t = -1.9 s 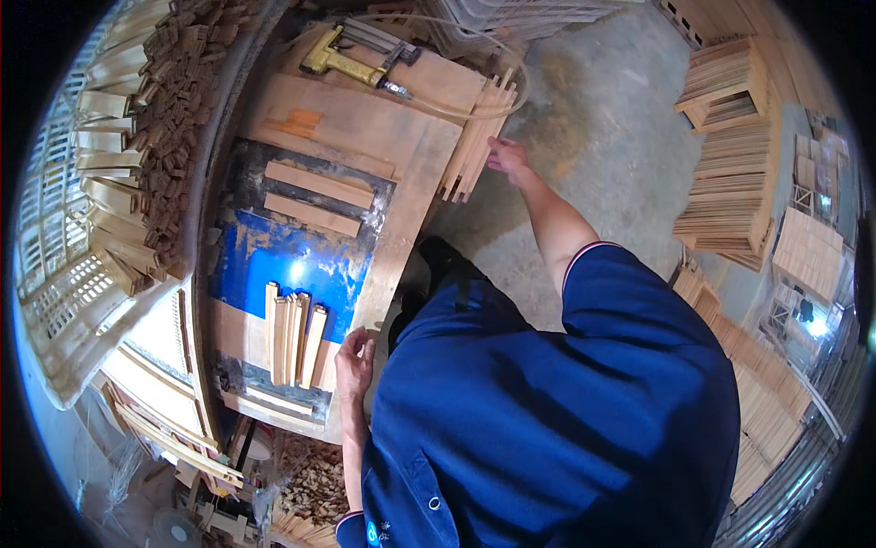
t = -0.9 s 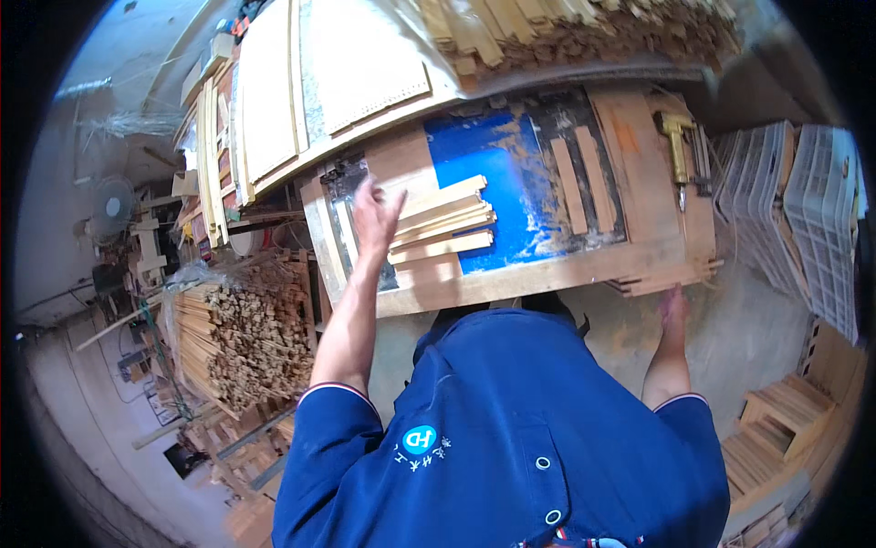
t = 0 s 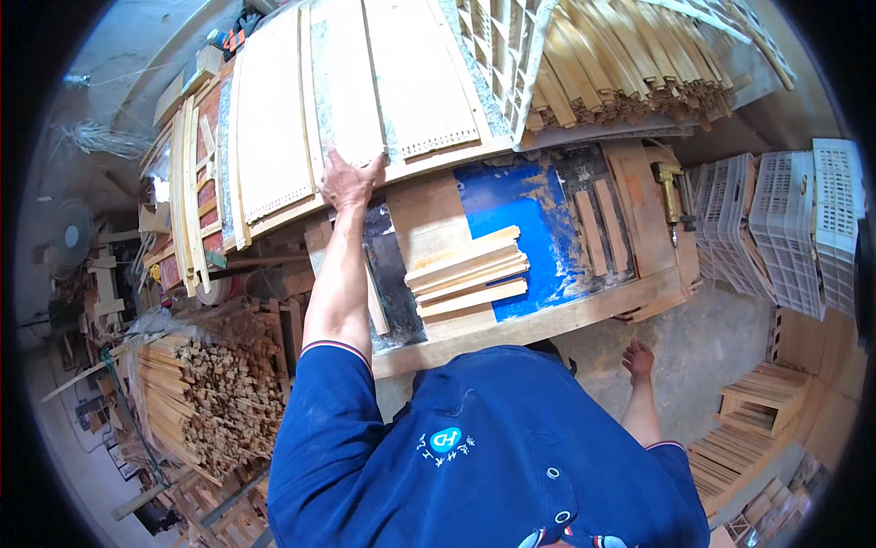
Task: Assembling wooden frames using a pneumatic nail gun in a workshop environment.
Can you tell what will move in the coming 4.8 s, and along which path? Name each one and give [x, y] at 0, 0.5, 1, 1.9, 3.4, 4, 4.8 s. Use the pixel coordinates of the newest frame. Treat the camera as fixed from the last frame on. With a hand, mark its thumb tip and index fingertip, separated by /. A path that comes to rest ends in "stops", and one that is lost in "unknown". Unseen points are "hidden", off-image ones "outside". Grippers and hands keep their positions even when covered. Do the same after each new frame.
long wooden rail: [235, 144] [235, 144] [235, 144] [235, 144] [224, 164] [207, 179] [207, 179]
narrow bunch of pale slats: [349, 82] [349, 71] [354, 78] [348, 102] stops
bunch of pale drilled slats: [418, 75] [418, 75] [418, 75] [417, 54] [396, 69] stops
small bunch of pale slats: hidden hidden hidden hidden [252, 152] [249, 150] [223, 157]
left hand: [390, 161]/[333, 140] [380, 136]/[326, 122] [415, 151]/[357, 116] [438, 125]/[384, 115] [243, 224]/[240, 220] [290, 207]/[253, 179] [255, 210]/[233, 197]
right hand: [632, 338]/[631, 339] [626, 338]/[628, 338] [613, 345]/[615, 341] [469, 171]/[489, 144] [390, 291]/[386, 274] [419, 292]/[416, 275] [440, 302]/[440, 286]

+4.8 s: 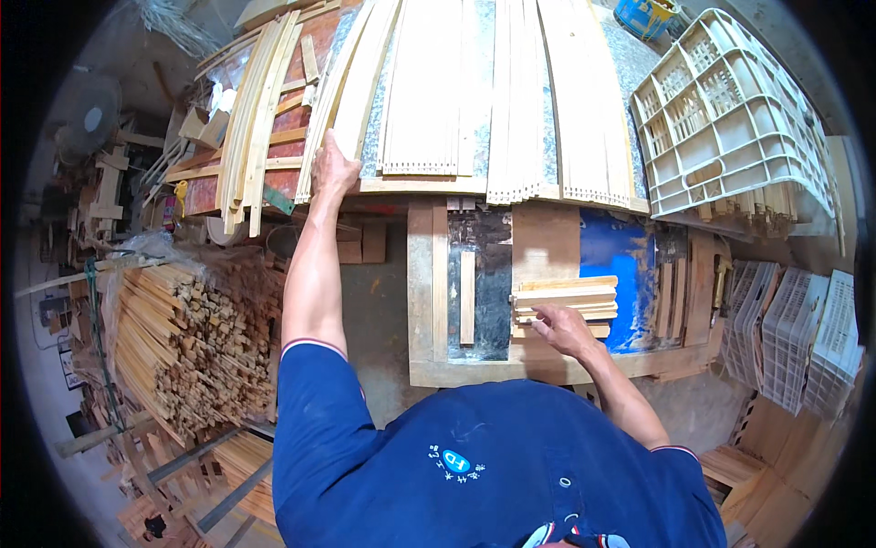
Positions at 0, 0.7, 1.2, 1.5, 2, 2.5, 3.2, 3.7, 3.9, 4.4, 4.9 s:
small bunch of pale slats: [363, 82] [333, 95] [333, 95] [333, 95] [333, 95] [333, 95] [333, 95] [333, 95] [333, 95] [333, 95] [373, 100]
wide bunch of pale slats: [424, 85] [428, 79] [404, 82] [414, 86] [410, 79] [415, 69] [418, 81] [416, 92] [418, 90] [441, 87] [441, 87]
left hand: [354, 158]/[331, 133] [408, 142]/[380, 135] [439, 135]/[424, 127] [396, 142]/[388, 132] [387, 145]/[381, 137] [392, 142]/[369, 128] [405, 143]/[372, 125] [411, 136]/[375, 126] [414, 136]/[380, 125] [295, 152]/[283, 147] [383, 156]/[373, 155]
right hand: [536, 325]/[535, 309] [434, 162]/[457, 151] [446, 145]/[452, 142] [450, 148]/[463, 140] [459, 165]/[470, 168] [446, 172]/[458, 161] [434, 154]/[444, 158] [437, 153]/[441, 144] [444, 149]/[448, 142] [461, 208]/[462, 191] [499, 293]/[498, 276]

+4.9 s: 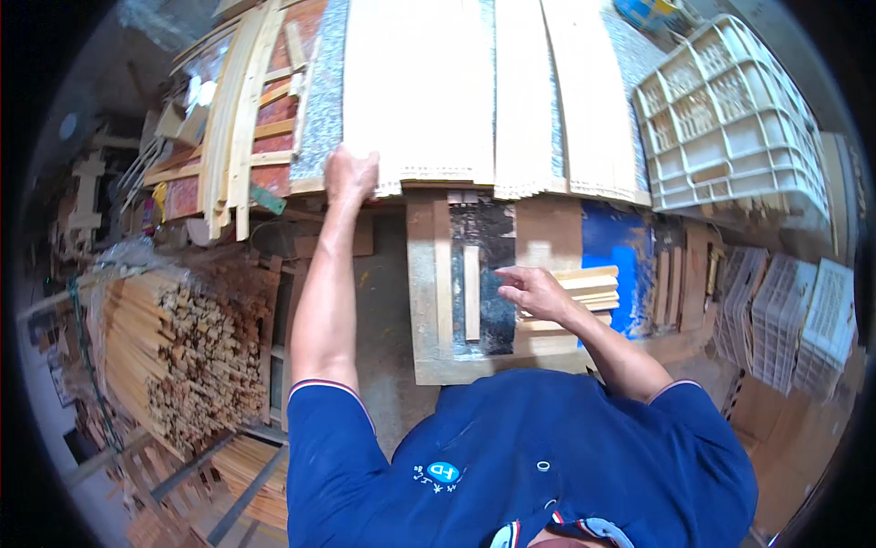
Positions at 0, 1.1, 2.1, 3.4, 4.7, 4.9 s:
long wooden rail: hidden [492, 79] [473, 51] [477, 60] [492, 87] [503, 115]
left hand: [373, 151]/[360, 151] [473, 170]/[473, 179] [477, 180]/[476, 186] [482, 212]/[479, 215] [484, 103]/[486, 101] [490, 137]/[494, 131]
right hand: [502, 290]/[498, 272] [569, 334]/[570, 319] [468, 112]/[470, 112] [478, 109]/[475, 94] [616, 354]/[616, 341] [626, 331]/[626, 315]

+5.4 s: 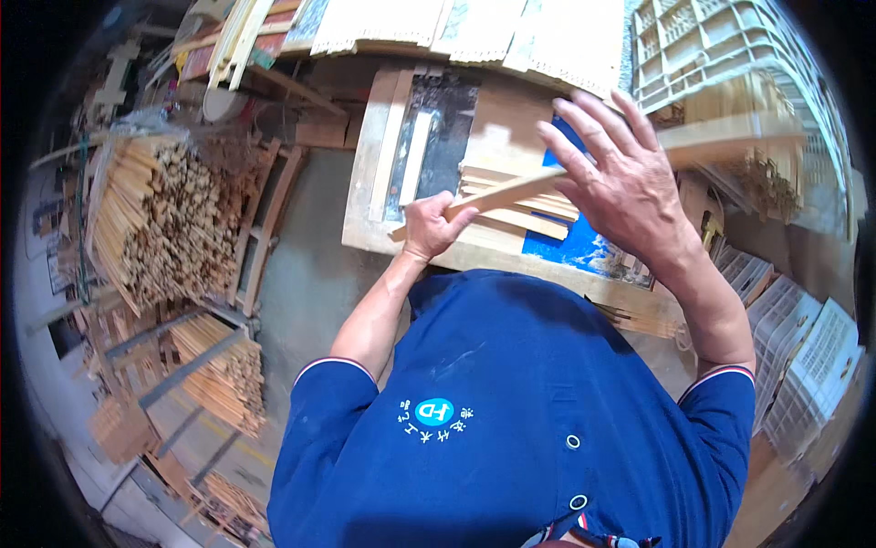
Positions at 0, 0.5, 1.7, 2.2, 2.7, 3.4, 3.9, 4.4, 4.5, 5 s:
long wooden rail: [561, 175] [527, 243] [522, 254] stops
long wooden rail: hidden hidden outside outside [506, 171] [546, 124] [559, 127] stops
short wooden crosspiece: hidden hidden hidden hidden hidden hidden [513, 214] [478, 192] [429, 166] [406, 140]
left hand: [479, 210]/[452, 215] [476, 207]/[470, 198] [333, 14]/[327, 15] [316, 18]/[306, 25] [426, 171]/[406, 154] [502, 229]/[504, 209] [506, 210]/[507, 196] [455, 220]/[451, 211] [423, 204]/[406, 186] [408, 169]/[396, 151]
right hand: [562, 166]/[554, 130] [554, 245]/[562, 248] [563, 268]/[565, 260] [576, 264]/[581, 253] [563, 199]/[558, 161] [575, 140]/[579, 126] [542, 165]/[544, 162] [541, 182]/[536, 176] [542, 185]/[536, 177] [551, 193]/[544, 180]

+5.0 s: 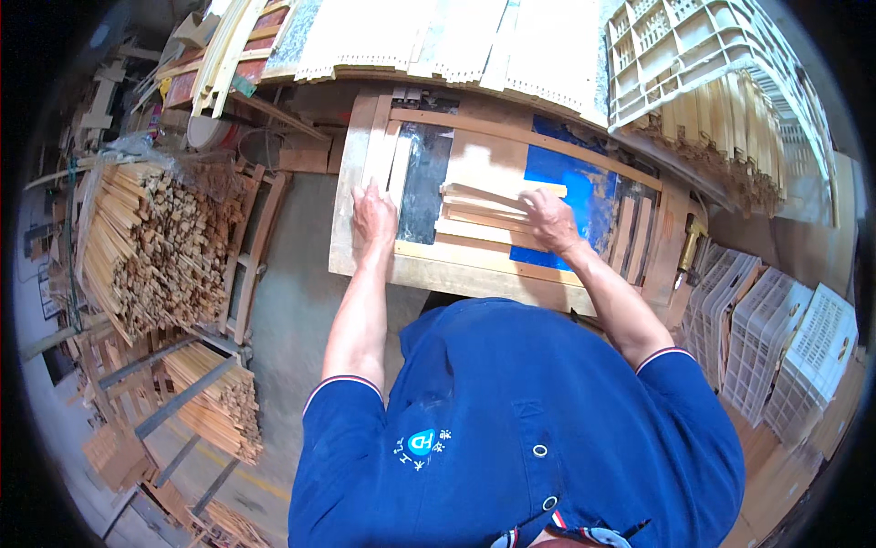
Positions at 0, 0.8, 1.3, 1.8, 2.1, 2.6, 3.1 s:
gold pneumatic nail gun: [691, 247] [691, 247] [691, 247] [688, 234] [700, 247] [672, 207] [667, 205]
short wooden crosspiece: [504, 185] [636, 228] [639, 233] [630, 233] stops
left hand: [388, 195]/[375, 178] [439, 234]/[442, 219] [493, 277]/[497, 257] [525, 270]/[524, 252] stops
right hand: [530, 210]/[523, 197] [626, 236]/[628, 224] [636, 235]/[633, 218] [677, 242]/[689, 236] [694, 239]/[705, 237] [657, 206]/[664, 216] [652, 204]/[662, 214]

